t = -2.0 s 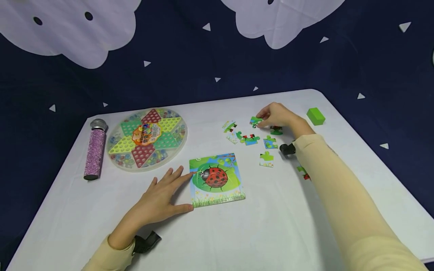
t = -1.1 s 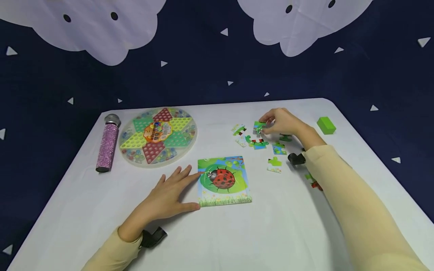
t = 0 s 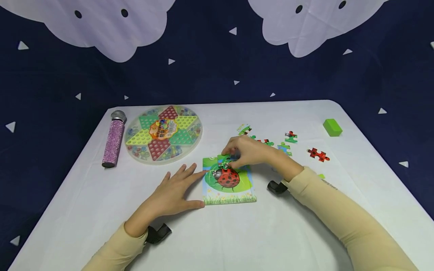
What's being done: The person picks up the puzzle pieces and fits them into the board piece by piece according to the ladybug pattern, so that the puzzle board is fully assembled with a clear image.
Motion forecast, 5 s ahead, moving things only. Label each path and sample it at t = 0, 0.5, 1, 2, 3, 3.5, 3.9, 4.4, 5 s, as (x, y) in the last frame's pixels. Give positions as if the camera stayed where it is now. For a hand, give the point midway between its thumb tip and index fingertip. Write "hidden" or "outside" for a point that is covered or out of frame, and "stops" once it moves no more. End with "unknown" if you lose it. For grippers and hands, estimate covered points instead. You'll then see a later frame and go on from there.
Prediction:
green corner puzzle piece with ladybug head: (223, 161) (215, 165) stops
right hand: (226, 161) (219, 168) (216, 168) (214, 168) (213, 169) (218, 162) (236, 149) (264, 135) (285, 131)

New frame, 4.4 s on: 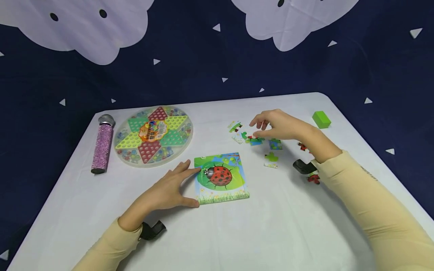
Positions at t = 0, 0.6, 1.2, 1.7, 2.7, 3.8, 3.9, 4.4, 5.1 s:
blue, green and red edge puzzle piece: (254, 140) (254, 140) (254, 140) (254, 140) (255, 139) (258, 130) stops
right hand: (254, 132) (275, 126) (285, 129) (270, 135) (255, 141) (258, 129) stops

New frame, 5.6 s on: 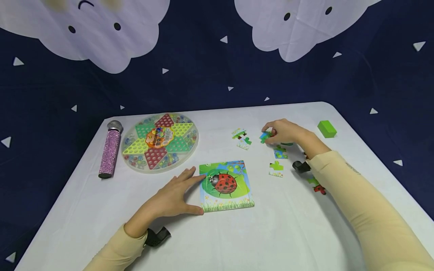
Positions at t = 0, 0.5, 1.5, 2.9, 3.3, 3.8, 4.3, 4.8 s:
blue, green and red edge puzzle piece: (266, 137) (264, 139) (265, 138) (249, 144) (239, 152) (228, 164) (225, 168) (224, 170)
right hand: (265, 137) (267, 134) (268, 140) (254, 147) (244, 154) (233, 166) (228, 171) (226, 173)

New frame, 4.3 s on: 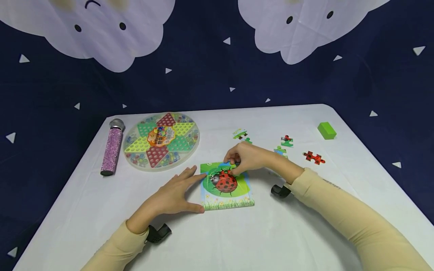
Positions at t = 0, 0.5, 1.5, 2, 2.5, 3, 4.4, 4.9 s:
right hand: (229, 170) (227, 172) (225, 173) (226, 172) (225, 171) (240, 160) (282, 149) (282, 153)

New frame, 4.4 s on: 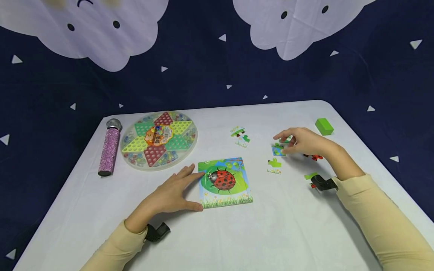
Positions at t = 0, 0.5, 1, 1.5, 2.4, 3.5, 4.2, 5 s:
blue corner puzzle piece with green leaves: (278, 149) (278, 150) (277, 149) (271, 145) stops
right hand: (279, 146) (279, 150) (277, 150) (271, 146) stops

